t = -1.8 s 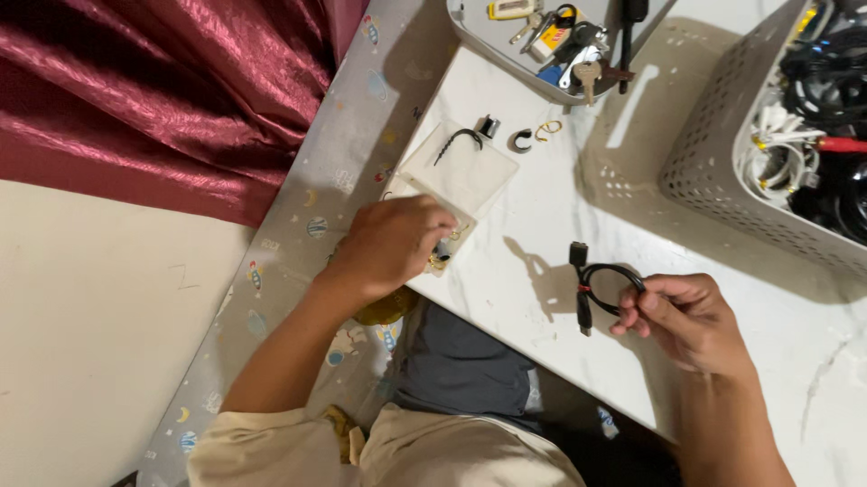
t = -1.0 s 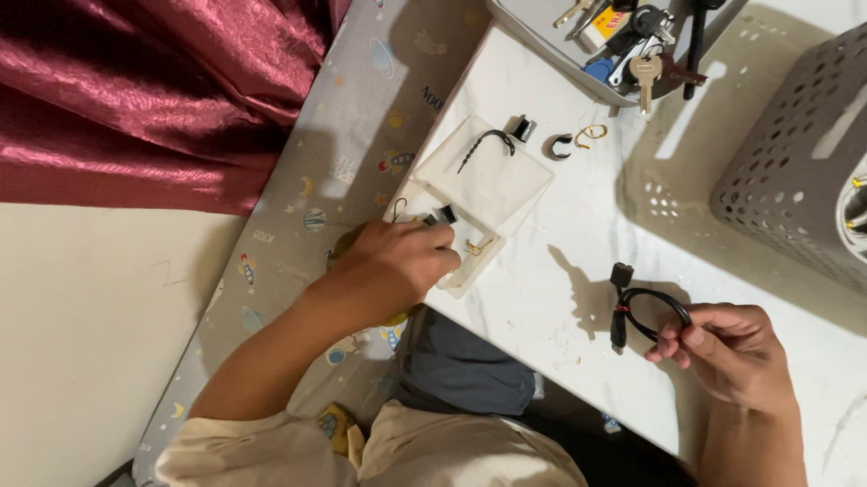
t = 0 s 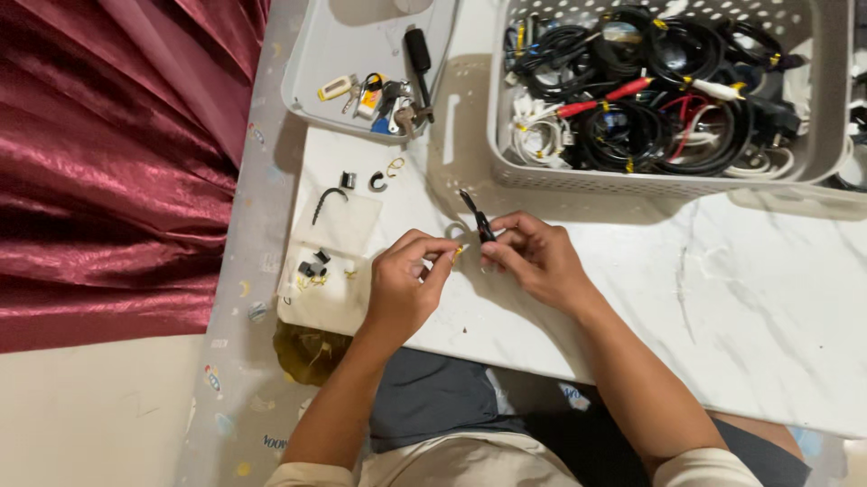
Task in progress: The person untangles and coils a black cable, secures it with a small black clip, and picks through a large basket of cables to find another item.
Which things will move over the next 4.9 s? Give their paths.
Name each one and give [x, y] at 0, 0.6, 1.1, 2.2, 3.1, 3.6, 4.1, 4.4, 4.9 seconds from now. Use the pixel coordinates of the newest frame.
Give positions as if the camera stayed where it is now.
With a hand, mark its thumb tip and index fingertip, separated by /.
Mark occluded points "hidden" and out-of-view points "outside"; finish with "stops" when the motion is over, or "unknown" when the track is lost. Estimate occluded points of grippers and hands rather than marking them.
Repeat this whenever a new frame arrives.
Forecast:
short coiled black USB cable: [482, 226] [476, 234] [475, 237] [468, 242] [459, 258] [466, 274] [481, 265] [483, 269] [492, 247]
gold twist tie: [459, 250] [468, 255] [471, 253] [468, 265] [468, 265] [470, 262] [471, 259] [472, 257] [476, 237]
left hand: [451, 255]/[454, 247] [461, 251]/[442, 250] [467, 259]/[457, 269] [461, 255]/[433, 248] [457, 270]/[452, 274] [450, 273]/[473, 259] [460, 256]/[472, 250] [460, 253]/[465, 246] [486, 254]/[475, 239]
right hand: [490, 248]/[489, 233] [480, 262]/[480, 229] [483, 260]/[478, 239] [480, 275]/[478, 220] [477, 269]/[467, 259] [477, 276]/[466, 271] [477, 265]/[477, 253] [483, 263]/[481, 251] [490, 250]/[490, 238]

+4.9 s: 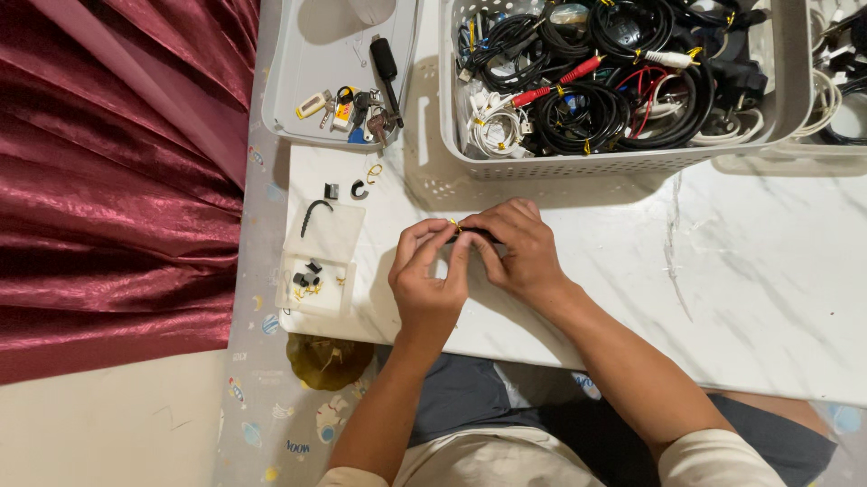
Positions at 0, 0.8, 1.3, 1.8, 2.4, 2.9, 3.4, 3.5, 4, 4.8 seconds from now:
short coiled black USB cable: [471, 233] [466, 271] [474, 244] [469, 257] [466, 232] [459, 240] [491, 219] [526, 201] [499, 23] [465, 12]
gold twist tie: [455, 225] [458, 258] [456, 237] [450, 237] [444, 237] [447, 252] [476, 217] [502, 187] hidden hidden
red and black earphones: [652, 100] [652, 100] [652, 100] [652, 100] [652, 100] [652, 100] [652, 100] [652, 100] [639, 87] [619, 66]
left hand: [465, 240]/[453, 226] [448, 256]/[450, 253] [451, 243]/[447, 227] [452, 248]/[460, 250] [428, 211]/[451, 213] [449, 102]/[447, 77] [441, 122]/[437, 71] [444, 127]/[441, 75] [447, 135]/[441, 79] [440, 123]/[429, 75]
right hand: [471, 236]/[469, 224] [473, 256]/[464, 247] [469, 242]/[468, 229] [471, 247]/[477, 227] [494, 236]/[485, 224] [486, 231]/[469, 214] [511, 226]/[504, 203] [552, 217]/[550, 191] [514, 57]/[490, 38] [636, 68]/[628, 63]

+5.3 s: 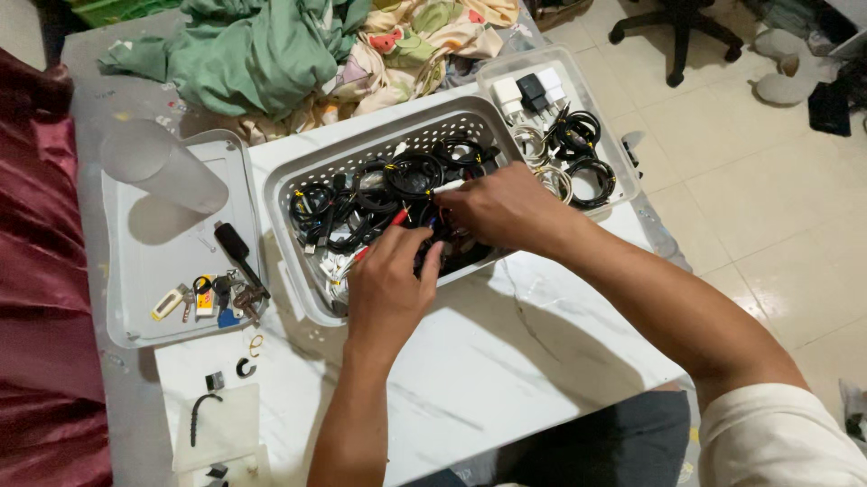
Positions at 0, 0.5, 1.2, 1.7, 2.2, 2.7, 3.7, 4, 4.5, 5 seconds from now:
red and black earphones: [448, 219] [456, 209] [510, 117] [508, 318] [517, 394] [504, 416] [506, 458] [528, 443] [509, 466] [535, 470]
left hand: [438, 247]/[426, 234] [426, 240]/[415, 231] [431, 256]/[412, 240] [513, 362]/[511, 333] [489, 445]/[490, 426] outside outside outside/[506, 484] outside outside
right hand: [459, 215]/[456, 206] [462, 190]/[459, 183] [621, 41]/[614, 38] [527, 336]/[524, 326] outside/[531, 410] [544, 448]/[517, 448] outside outside [519, 486]/[496, 473] [570, 443]/[544, 444]

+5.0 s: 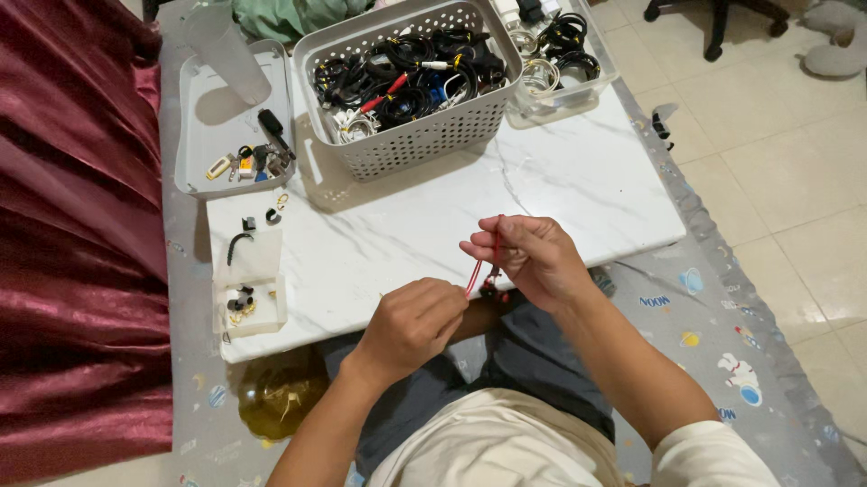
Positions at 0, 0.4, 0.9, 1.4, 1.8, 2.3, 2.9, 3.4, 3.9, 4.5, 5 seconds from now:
red and black earphones: [488, 269] [459, 262] [455, 285] [481, 272] [468, 314] [457, 300] [445, 281] [439, 283] [438, 281] [444, 288] [447, 289]
left hand: [460, 308]/[461, 302] [460, 290]/[458, 281] [449, 269]/[430, 248] [479, 309]/[479, 284] [453, 328]/[461, 307] [451, 299]/[453, 288] [444, 278]/[444, 268] [437, 275]/[434, 268] [437, 277]/[428, 272] [433, 285]/[439, 265] [442, 291]/[464, 277]
right hand: [507, 222]/[489, 226] [469, 276]/[450, 260] [462, 277]/[445, 273] [489, 267]/[473, 271] [500, 310]/[485, 319] [470, 314]/[461, 307] [451, 281]/[435, 276] [447, 285]/[433, 275] [444, 287]/[426, 275] [448, 289]/[448, 284] [461, 284]/[462, 270]

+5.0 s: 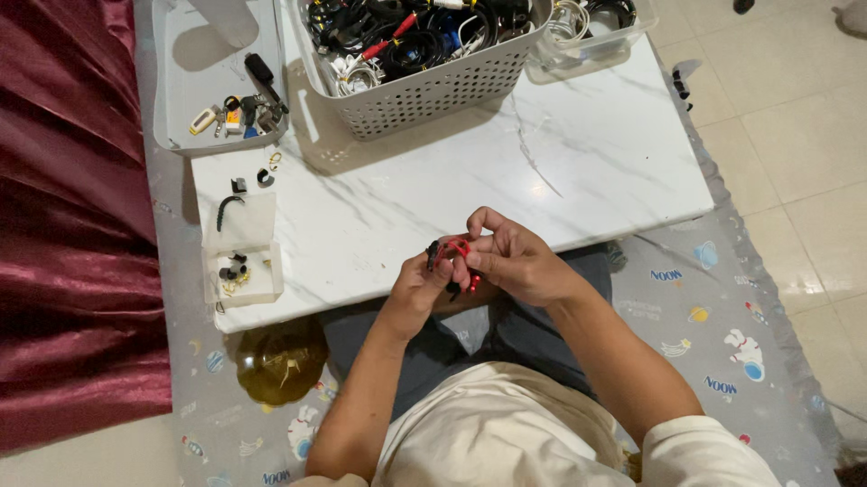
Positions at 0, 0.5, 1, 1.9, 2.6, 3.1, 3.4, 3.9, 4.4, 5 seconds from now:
red and black earphones: [455, 258] [444, 248] [447, 254] [447, 255] [439, 253] [451, 267] [459, 267] [461, 266] [442, 257] [482, 252]
left hand: [451, 261]/[473, 245] [460, 258]/[450, 234] [453, 255]/[460, 244] [446, 246]/[453, 236] [448, 264]/[445, 236] [438, 270]/[433, 252] [445, 273]/[445, 258] [448, 270]/[452, 254] [418, 252]/[417, 242] [459, 284]/[460, 273]
right hand: [472, 255]/[473, 239] [460, 259]/[461, 243] [455, 260]/[462, 239] [464, 262]/[466, 231] [480, 275]/[476, 235] [468, 250]/[465, 249] [472, 246]/[467, 243] [470, 261]/[465, 231] [453, 274]/[447, 248] [525, 230]/[522, 212]

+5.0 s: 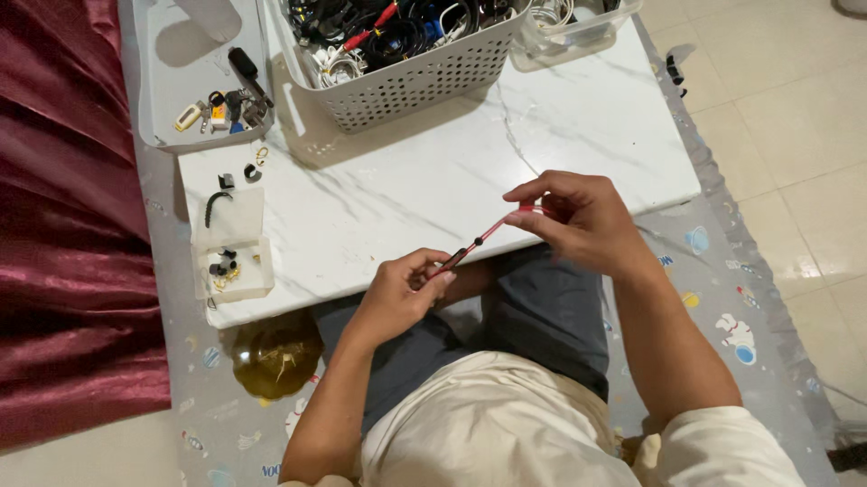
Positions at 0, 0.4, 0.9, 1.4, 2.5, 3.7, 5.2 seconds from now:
red and black earphones: [473, 245] [453, 266] [459, 267] [462, 281] [467, 275] [449, 282] [426, 257]
left hand: [450, 278]/[452, 267] [400, 284]/[396, 260] [401, 280]/[403, 268] [439, 283]/[446, 282] [443, 276]/[447, 277] [448, 298]/[449, 300] [432, 290]/[424, 248]
right hand: [516, 223]/[512, 205] [559, 260]/[548, 250] [552, 224]/[555, 186] [469, 283]/[461, 240] [462, 273]/[454, 258] [548, 311]/[530, 181] [452, 251]/[441, 260]

